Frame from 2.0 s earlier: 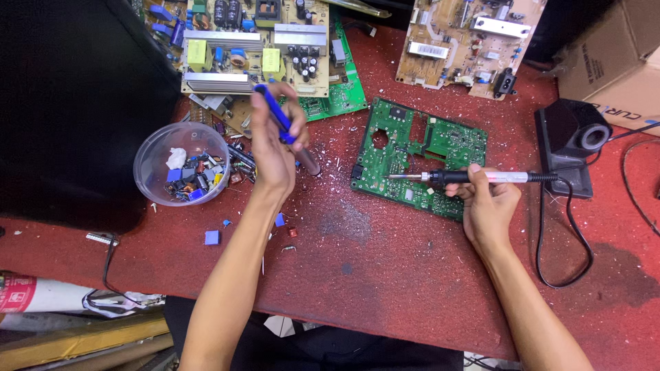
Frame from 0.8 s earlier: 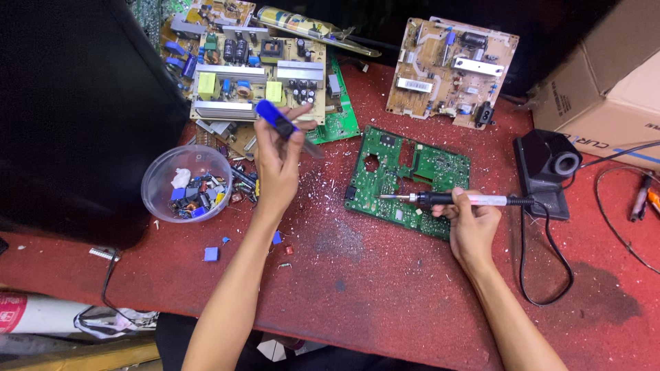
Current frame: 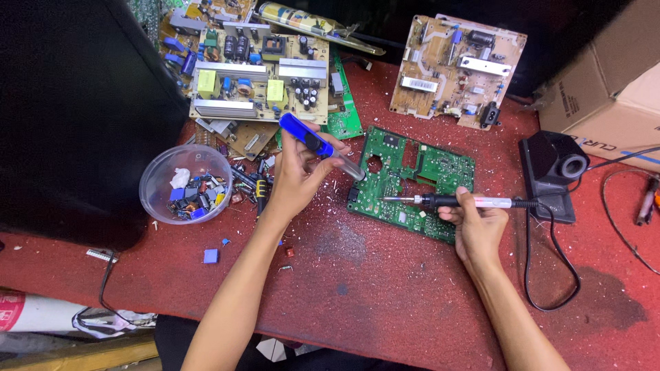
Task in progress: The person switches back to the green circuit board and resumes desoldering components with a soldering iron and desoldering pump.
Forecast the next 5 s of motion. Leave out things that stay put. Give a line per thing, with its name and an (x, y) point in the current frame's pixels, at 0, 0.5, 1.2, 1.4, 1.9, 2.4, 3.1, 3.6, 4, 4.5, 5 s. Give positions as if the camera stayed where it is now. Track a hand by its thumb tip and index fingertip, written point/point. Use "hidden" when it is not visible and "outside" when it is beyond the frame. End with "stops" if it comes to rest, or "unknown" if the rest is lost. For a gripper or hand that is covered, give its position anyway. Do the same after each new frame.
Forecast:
blue desoldering pump: (323, 148) (324, 150) (321, 148) (322, 149) (333, 157) (325, 152) (342, 155) (355, 166) (375, 181) (294, 137) (300, 140)
left hand: (342, 158)/(318, 129) (344, 160)/(318, 130) (339, 157)/(313, 130) (342, 159)/(315, 129) (346, 159)/(333, 128) (331, 157)/(329, 135) (356, 170)/(350, 141) (370, 184)/(366, 153) (386, 195)/(386, 174) (312, 139)/(295, 122) (317, 141)/(302, 125)

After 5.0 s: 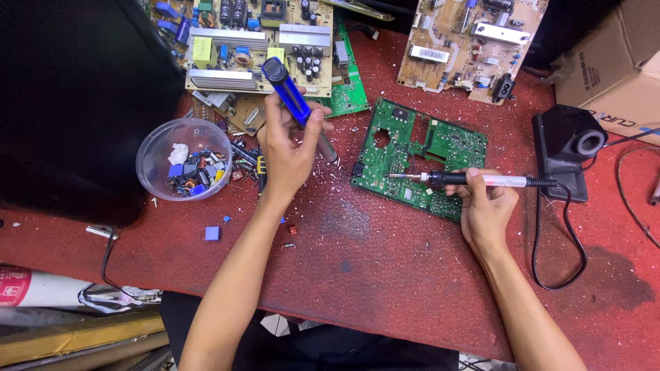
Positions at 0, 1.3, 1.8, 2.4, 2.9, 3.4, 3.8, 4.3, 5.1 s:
blue desoldering pump: (301, 111) (287, 128) (335, 132) (352, 128) (370, 146) (349, 139) (315, 116) (312, 115) (302, 119)
left hand: (319, 112)/(303, 94) (251, 100)/(295, 126) (334, 135)/(320, 128) (366, 145)/(358, 101) (390, 161)/(382, 131) (369, 146)/(356, 121) (338, 124)/(316, 100) (329, 122)/(312, 94) (306, 109)/(308, 96)

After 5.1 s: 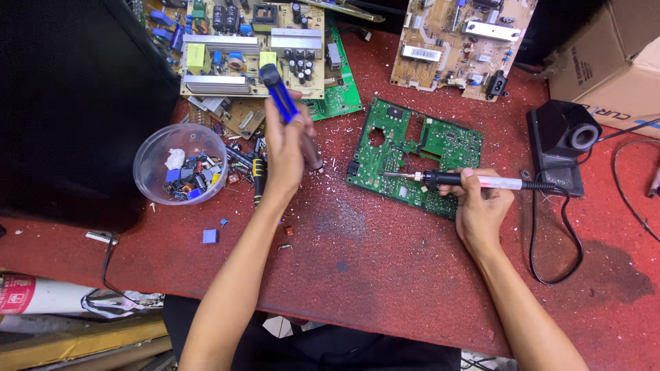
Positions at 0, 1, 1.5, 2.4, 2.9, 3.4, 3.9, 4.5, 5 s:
blue desoldering pump: (294, 121) (306, 131) (317, 120) (341, 135) (385, 164) (307, 123) stops
left hand: (298, 110)/(299, 97) (303, 126)/(284, 116) (335, 128)/(322, 100) (356, 146)/(346, 123) (391, 178)/(391, 157) (330, 125)/(316, 110) (333, 129)/(317, 112) (330, 126)/(315, 108) (329, 126)/(314, 109)

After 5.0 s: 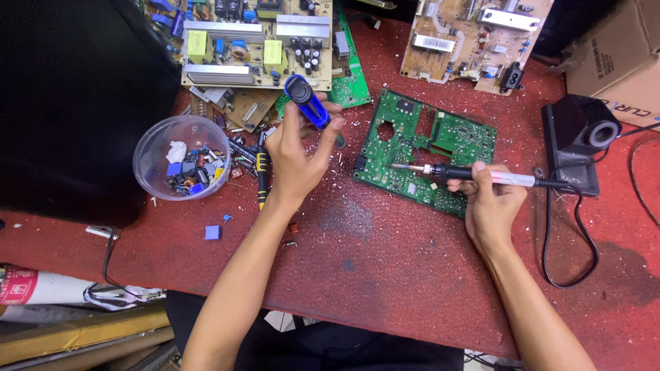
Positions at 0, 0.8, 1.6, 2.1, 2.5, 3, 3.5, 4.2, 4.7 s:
blue desoldering pump: (317, 113) (301, 120) (284, 127) (285, 130) (293, 124) (275, 104) (324, 112) (333, 118) (335, 120)
left hand: (338, 119)/(322, 101) (299, 99)/(318, 107) (251, 90)/(288, 129) (239, 90)/(282, 129) (278, 103)/(263, 105) (281, 101)/(266, 77) (343, 119)/(320, 92) (353, 130)/(331, 100) (354, 132)/(335, 104)

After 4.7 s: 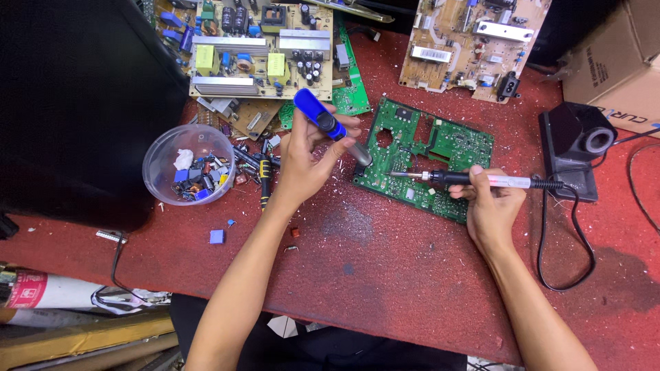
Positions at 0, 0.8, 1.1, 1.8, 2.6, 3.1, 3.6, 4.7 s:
blue desoldering pump: (333, 127) (335, 129) (340, 132) (332, 126) (336, 129) (348, 137) (353, 138) (399, 161)
left hand: (352, 139)/(333, 112) (354, 141)/(334, 114) (359, 145)/(340, 116) (352, 136)/(333, 107) (354, 141)/(335, 115) (366, 150)/(350, 123) (367, 150)/(355, 123) (403, 174)/(404, 147)

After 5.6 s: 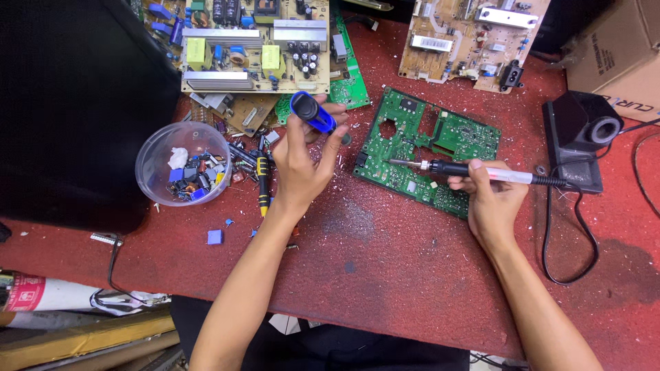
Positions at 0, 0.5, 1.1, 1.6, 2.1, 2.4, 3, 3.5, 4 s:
blue desoldering pump: (321, 118) (317, 117) (309, 115) (308, 114) (301, 109) (293, 119) (283, 135) (324, 122) (306, 98)
left hand: (344, 126)/(323, 98) (340, 125)/(319, 99) (331, 121)/(309, 97) (330, 119)/(306, 95) (322, 112)/(298, 88) (298, 107)/(301, 95) (238, 102)/(285, 134) (322, 121)/(296, 120) (318, 116)/(283, 81)

